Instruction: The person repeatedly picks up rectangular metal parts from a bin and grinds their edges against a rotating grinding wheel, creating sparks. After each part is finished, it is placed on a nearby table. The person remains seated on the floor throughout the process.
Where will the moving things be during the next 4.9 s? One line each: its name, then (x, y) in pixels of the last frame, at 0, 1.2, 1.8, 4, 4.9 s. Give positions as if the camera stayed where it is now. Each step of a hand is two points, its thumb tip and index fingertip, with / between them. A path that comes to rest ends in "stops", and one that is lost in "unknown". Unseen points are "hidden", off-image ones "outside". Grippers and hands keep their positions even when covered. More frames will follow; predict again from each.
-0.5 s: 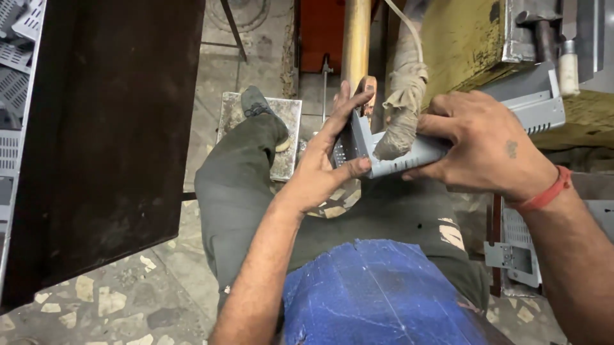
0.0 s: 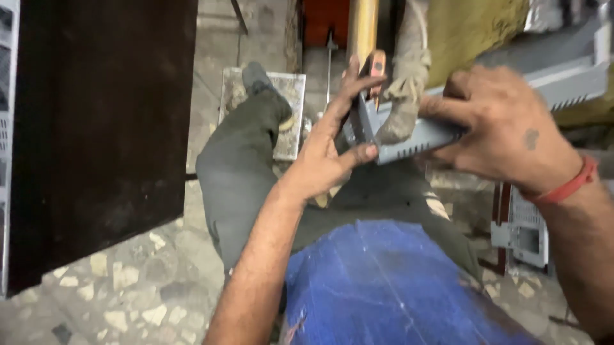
gray vented metal enclosure: (475, 110) (341, 193) (307, 172) (358, 118) (405, 249)
left hand: (383, 154)/(374, 84) (250, 186)/(259, 151) (345, 161)/(328, 164) (401, 125)/(387, 121) (329, 233)/(331, 253)
right hand: (429, 158)/(423, 106) (442, 237)/(426, 174) (400, 229)/(401, 150) unknown

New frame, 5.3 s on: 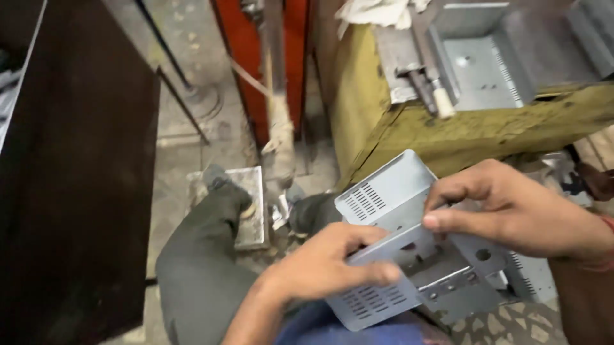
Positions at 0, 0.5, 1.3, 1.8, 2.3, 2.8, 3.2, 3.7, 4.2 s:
gray vented metal enclosure: (408, 244) (386, 234) (380, 241) (382, 239) (378, 235) (375, 231) (368, 226) (369, 229) (366, 232)
small hammer with dark handle: (419, 84) (410, 72) (463, 90) (425, 131) (438, 130) (467, 111) (448, 142) (450, 132) (424, 119)
left hand: (387, 268)/(397, 260) (378, 239)/(380, 241) (373, 258)/(367, 242) (372, 256)/(369, 243) (370, 255)/(366, 240) (370, 249)/(366, 235) (365, 244)/(360, 231) (363, 245)/(359, 238) (361, 245)/(357, 243)
right hand: (436, 218)/(439, 220) (412, 71)/(419, 63) (459, 108)/(453, 90) (434, 124)/(431, 130) (457, 109)/(438, 114) (461, 118)/(447, 126) (444, 143)/(434, 135) (469, 117)/(453, 119) (430, 111)/(419, 116)

